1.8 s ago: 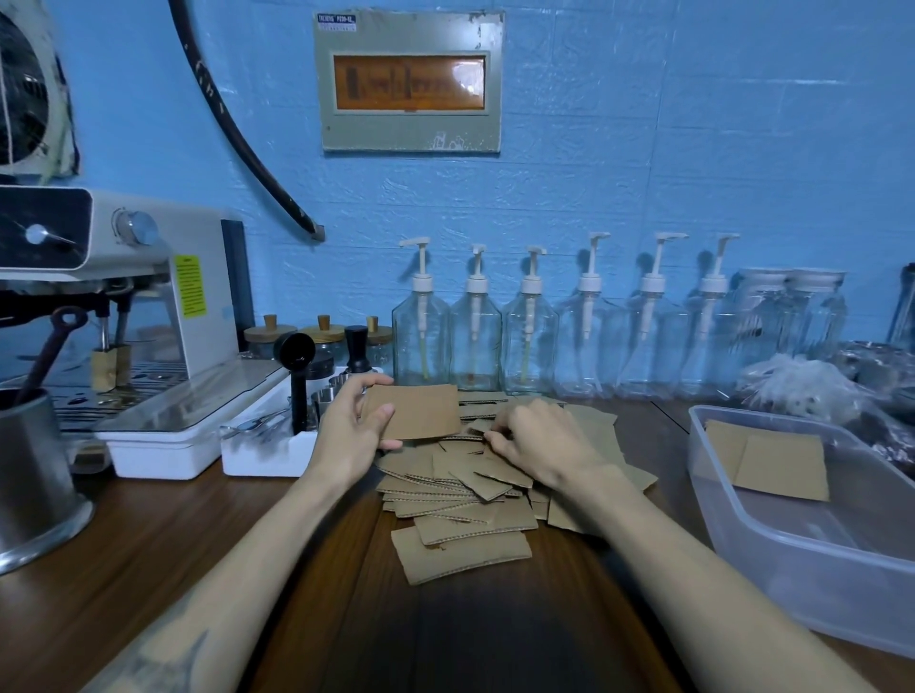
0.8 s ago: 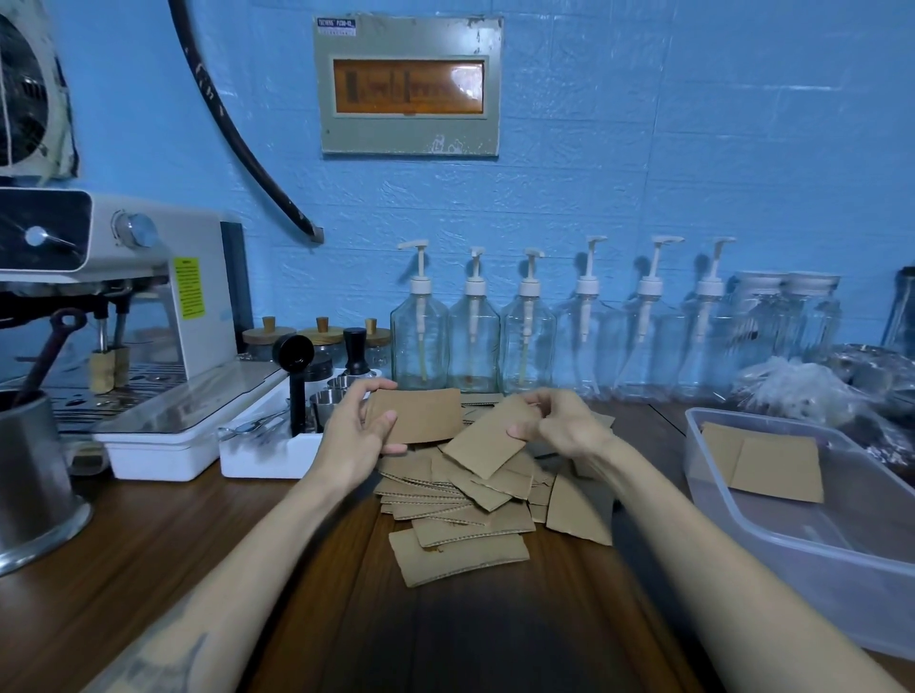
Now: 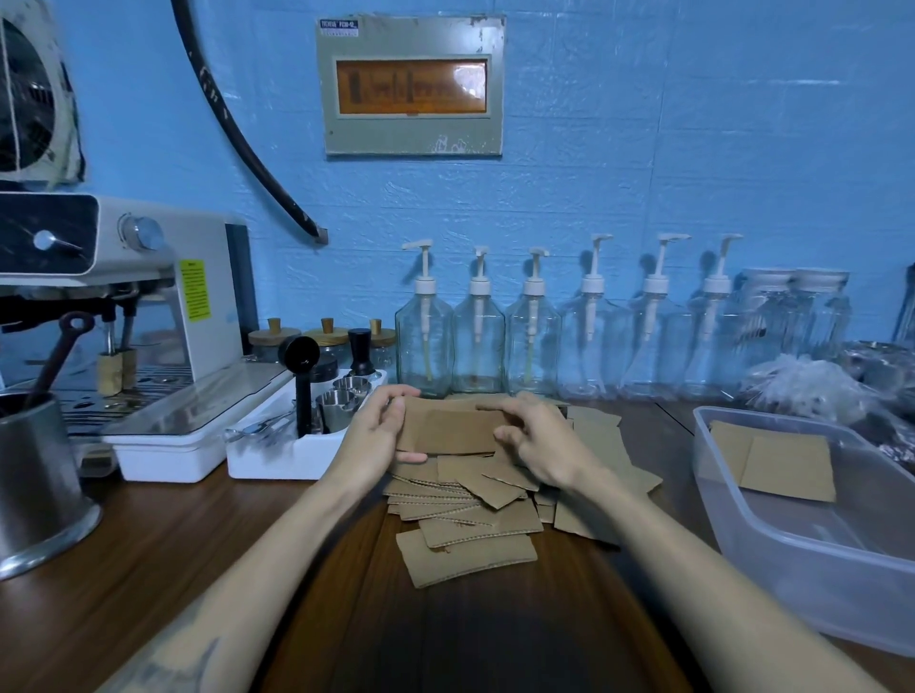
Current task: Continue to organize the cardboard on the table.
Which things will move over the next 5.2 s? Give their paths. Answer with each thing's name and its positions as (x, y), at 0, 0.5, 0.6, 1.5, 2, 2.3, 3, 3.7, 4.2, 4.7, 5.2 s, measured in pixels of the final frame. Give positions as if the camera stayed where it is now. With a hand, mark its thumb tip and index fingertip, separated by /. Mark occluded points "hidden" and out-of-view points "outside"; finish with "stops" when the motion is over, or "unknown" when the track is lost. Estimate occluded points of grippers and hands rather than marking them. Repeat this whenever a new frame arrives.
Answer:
brown cardboard sleeve: (512, 466) (512, 466) (512, 466) (512, 466) (515, 468) (523, 457) (472, 432) hidden hidden hidden hidden
brown cardboard sleeve: (490, 487) (490, 487) (490, 487) (490, 487) (490, 487) (490, 487) (490, 487) (490, 487) (501, 483) (515, 463) (482, 441)
left hand: (400, 396)/(421, 394) (419, 412)/(422, 389) (422, 414)/(424, 388) (425, 425)/(422, 401) (423, 423)/(423, 401) (418, 415)/(422, 398) (440, 416)/(431, 397) (428, 434)/(432, 406) (431, 436)/(428, 402) (429, 436)/(427, 404) (436, 458)/(438, 404)
right hand: (499, 427)/(481, 399) (475, 421)/(473, 377) (480, 418)/(470, 374) (518, 433)/(516, 412) (502, 463)/(521, 425) (528, 416)/(525, 406) (505, 408)/(515, 410) (489, 436)/(485, 394) (502, 480)/(502, 437) (543, 442)/(524, 420) (526, 428)/(516, 400)

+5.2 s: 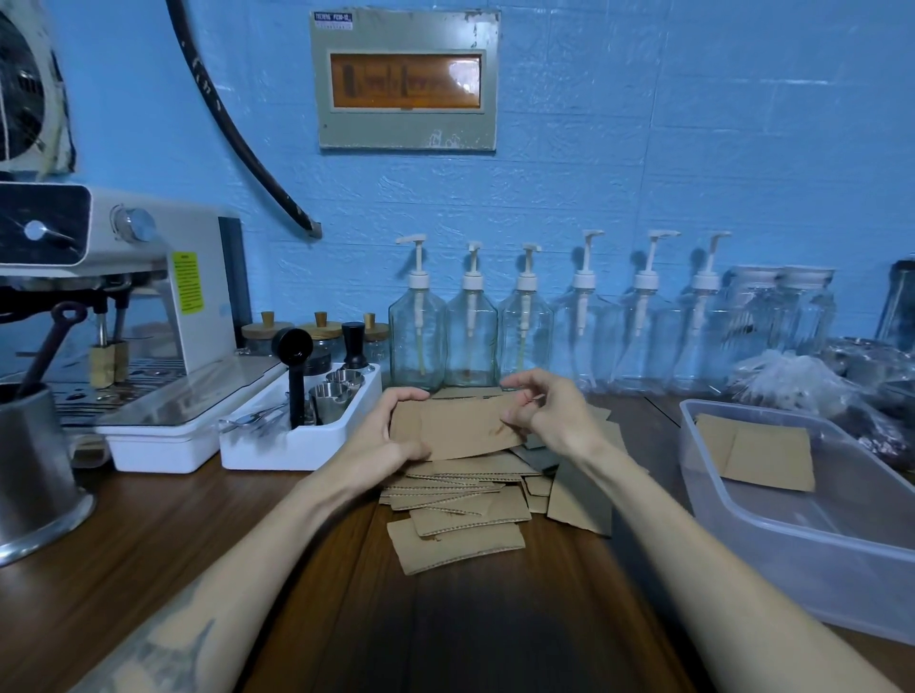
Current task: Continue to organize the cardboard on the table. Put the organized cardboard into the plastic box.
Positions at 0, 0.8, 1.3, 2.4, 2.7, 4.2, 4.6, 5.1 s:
stack of brown cardboard sleeves: (436, 426) (440, 426) (442, 430) (510, 396) (658, 374) (750, 459) (764, 460) (764, 460)
left hand: (428, 449)/(430, 396) (421, 426)/(421, 395) (423, 427)/(427, 401) (484, 404)/(463, 358) (604, 391)/(586, 363) (733, 445)/(719, 422) (646, 429)/(635, 412) (472, 439)/(475, 427)
right hand: (516, 420)/(507, 392) (467, 431)/(472, 378) (466, 427)/(456, 398) (524, 394)/(522, 376) (680, 379)/(676, 360) (759, 450)/(757, 420) (689, 401)/(687, 380) (536, 435)/(549, 420)

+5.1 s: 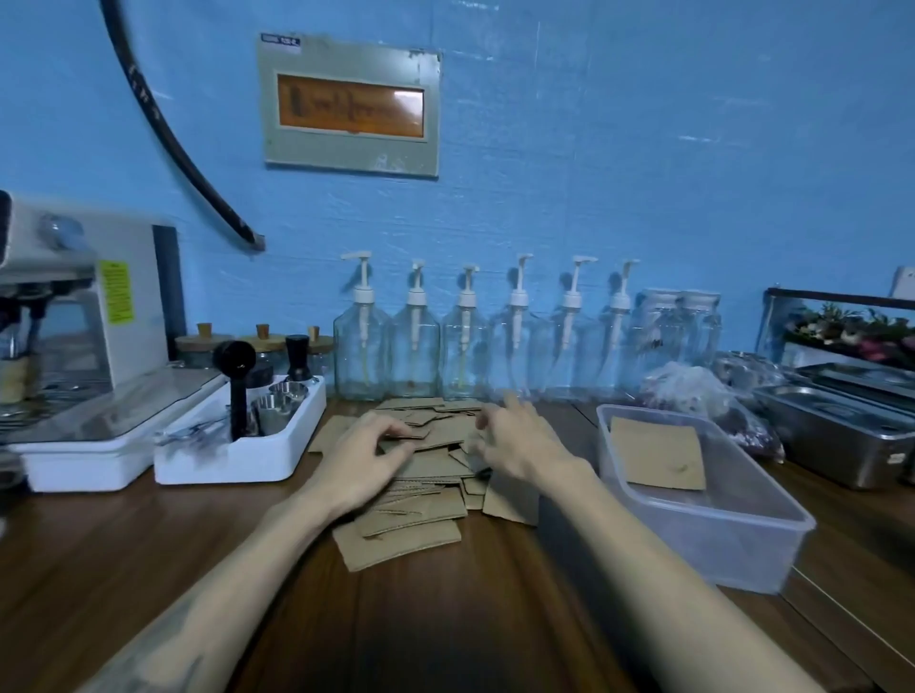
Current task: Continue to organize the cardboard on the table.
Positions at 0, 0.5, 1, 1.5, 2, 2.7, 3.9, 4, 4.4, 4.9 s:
stack of brown cardboard sleeves: hidden hidden (450, 437) (427, 451) (425, 445) (423, 444) (414, 444) stops
left hand: (413, 444)/(416, 433) (416, 451)/(419, 441) (412, 453)/(410, 403) (408, 455)/(409, 416) (398, 440)/(395, 417) (395, 445)/(390, 422) (403, 448)/(405, 423) (396, 441)/(398, 419) (398, 447)/(405, 408) (394, 449)/(397, 412)
right hand: (472, 439)/(484, 425) (506, 439)/(542, 427) (449, 460)/(454, 431) (440, 482)/(428, 422) (508, 434)/(489, 420) (511, 463)/(524, 429) (439, 450)/(430, 394) (445, 449)/(445, 392) (450, 444)/(446, 409) (494, 454)/(525, 442)

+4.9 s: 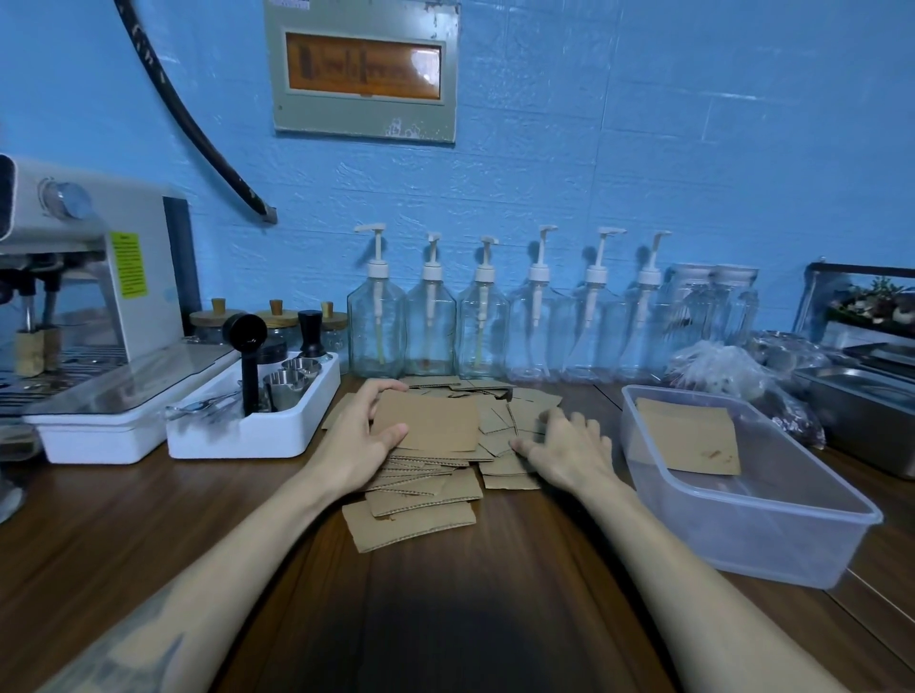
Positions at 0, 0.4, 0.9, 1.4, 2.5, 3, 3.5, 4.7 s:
stack of brown cardboard sleeves: (427, 421) (428, 422) (426, 422) (414, 421) (434, 428) (409, 396) (404, 398) (394, 393)
brown cardboard sleeve: (530, 417) (516, 416) (516, 365) (467, 431) hidden hidden hidden hidden
left hand: (408, 427)/(411, 390) (407, 426)/(409, 389) (407, 426)/(410, 388) (399, 420)/(407, 390) (415, 426)/(424, 399) (385, 403)/(392, 375) (378, 404)/(386, 375) (375, 404)/(379, 375)
right hand: (512, 434)/(545, 422) (518, 452)/(544, 405) (526, 397)/(543, 373) (480, 433)/(469, 397) (463, 421)/(448, 394) (485, 405)/(483, 381) (464, 425)/(465, 405) (502, 400)/(499, 394)

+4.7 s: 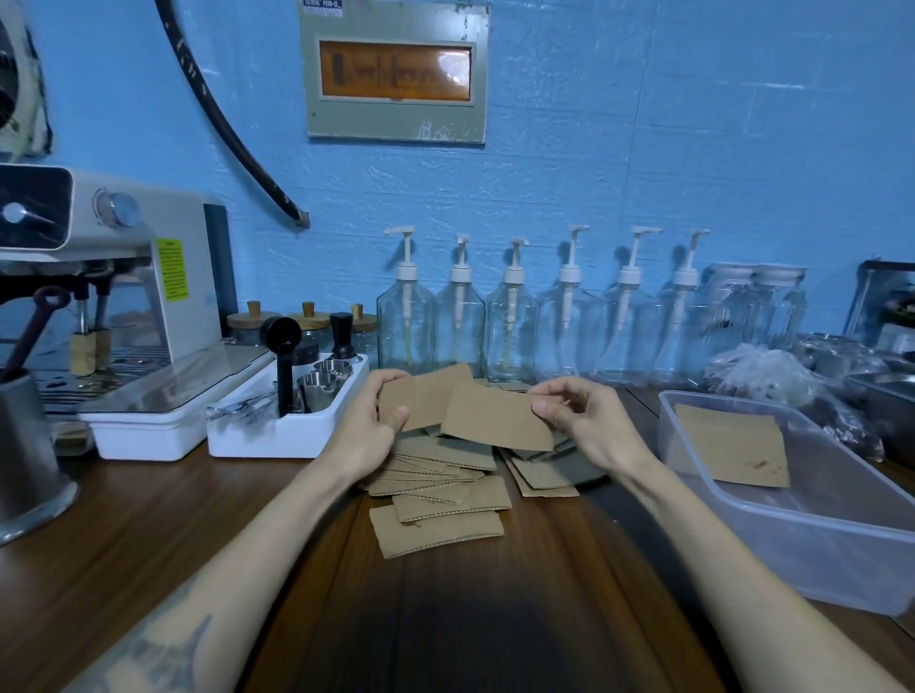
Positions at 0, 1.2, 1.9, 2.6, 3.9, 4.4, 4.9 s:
stack of brown cardboard sleeves: (425, 396) (502, 409) (509, 421) (510, 419) (464, 432) (504, 421) (502, 423)
brown cardboard sleeve: (445, 451) (445, 451) (468, 458) (466, 444) hidden hidden hidden
left hand: (406, 406)/(410, 378) (431, 421)/(436, 403) (456, 452)/(443, 432) (452, 458)/(452, 402) (446, 429)/(449, 402) (422, 441)/(413, 415) (440, 453)/(419, 437)
right hand: (534, 405)/(532, 399) (523, 415)/(521, 386) (537, 428)/(528, 395) (532, 429)/(526, 396) (491, 436)/(476, 400) (531, 428)/(522, 392) (530, 429)/(520, 394)

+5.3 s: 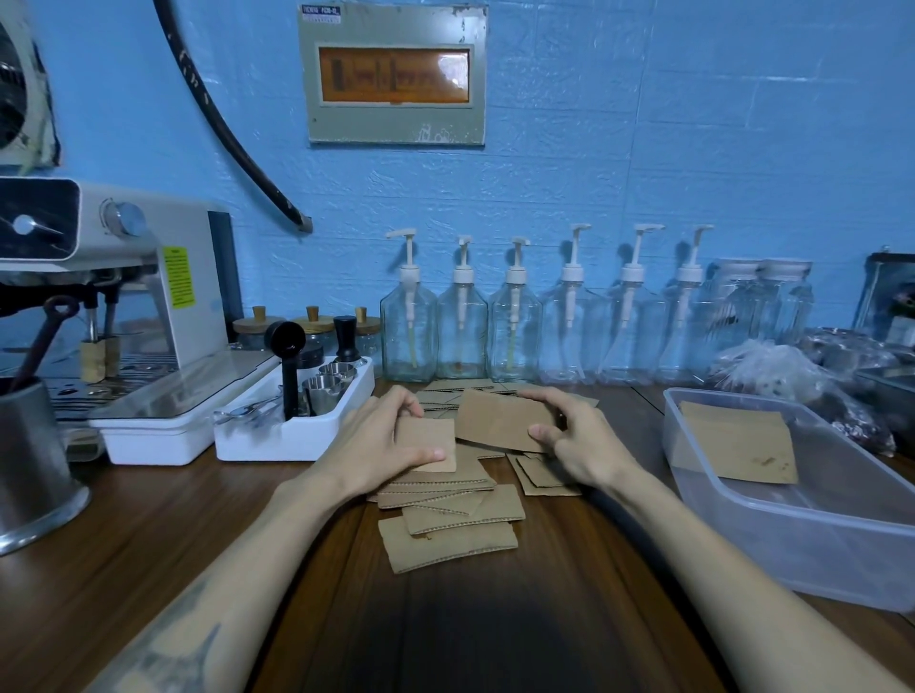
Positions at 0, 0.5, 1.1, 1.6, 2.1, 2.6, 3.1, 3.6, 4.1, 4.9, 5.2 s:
stack of brown cardboard sleeves: (505, 420) (504, 427) (464, 438) (462, 433) (501, 424) (500, 425) (504, 421) (510, 420) (464, 433) stops
brown cardboard sleeve: (422, 443) (443, 429) hidden hidden hidden hidden hidden hidden hidden hidden hidden
brown cardboard sleeve: (450, 473) (450, 473) (450, 473) (450, 473) (461, 466) (463, 470) (461, 466) (462, 442) hidden hidden hidden
left hand: (445, 450)/(421, 415) (436, 427)/(442, 403) (463, 435)/(451, 387) (452, 432)/(441, 395) (458, 463)/(445, 454) (464, 470)/(447, 462) (469, 480)/(458, 448) (455, 444)/(455, 415) (452, 428)/(434, 370) (455, 435)/(456, 394) (456, 439)/(450, 393)
right hand: (532, 426)/(518, 391) (527, 432)/(510, 395) (504, 456)/(475, 401) (489, 436)/(480, 400) (525, 431)/(518, 396) (527, 434)/(518, 397) (527, 431)/(520, 392) (523, 433)/(514, 394) (513, 436)/(483, 394) (485, 437)/(466, 399) (485, 440)/(470, 404)

